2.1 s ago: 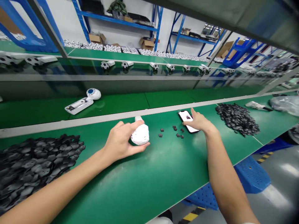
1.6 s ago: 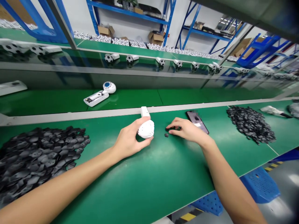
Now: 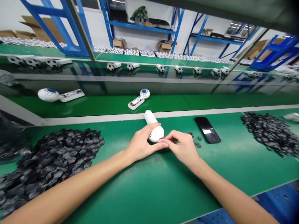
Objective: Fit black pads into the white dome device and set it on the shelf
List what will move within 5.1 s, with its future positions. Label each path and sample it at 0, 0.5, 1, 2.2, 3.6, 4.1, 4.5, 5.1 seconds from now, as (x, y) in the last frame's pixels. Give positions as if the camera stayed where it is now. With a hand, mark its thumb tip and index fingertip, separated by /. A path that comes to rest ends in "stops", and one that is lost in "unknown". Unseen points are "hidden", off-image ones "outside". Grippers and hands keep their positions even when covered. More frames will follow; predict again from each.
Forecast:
white dome device with handle: (155, 130) (155, 129) (149, 130) (157, 138) (155, 133) (155, 134) (156, 139) (153, 140)
left hand: (166, 146)/(160, 126) (164, 140)/(159, 125) (159, 136)/(153, 124) (161, 143)/(163, 142) (161, 149)/(154, 131) (167, 153)/(158, 134) (167, 159)/(159, 140) (154, 150)/(153, 137)
right hand: (160, 140)/(166, 146) (168, 134)/(164, 133) (175, 140)/(175, 142) (165, 142)/(166, 145) (162, 144)/(164, 147) (159, 147)/(164, 152) (160, 153)/(164, 157) (199, 133)/(192, 133)

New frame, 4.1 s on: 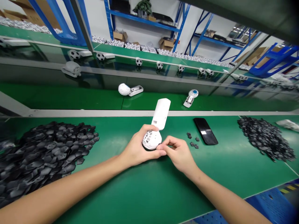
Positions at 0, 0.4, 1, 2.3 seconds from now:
white dome device with handle: (154, 133) (155, 138) (152, 138) (150, 125)
left hand: (165, 153)/(157, 132) (165, 159)/(158, 138) (152, 148)/(151, 135) (153, 141)/(152, 126)
right hand: (157, 146)/(161, 151) (158, 152)/(162, 157) (199, 133)/(191, 133) (150, 134)/(152, 135)

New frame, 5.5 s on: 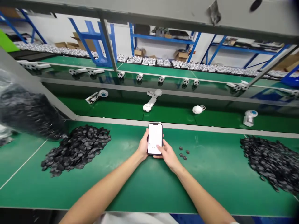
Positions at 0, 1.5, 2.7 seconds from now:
left hand: (148, 129)/(159, 130) (150, 131)/(162, 135) (151, 131)/(166, 139)
right hand: (155, 147)/(157, 136) (159, 147)/(159, 136) (161, 148)/(159, 138)

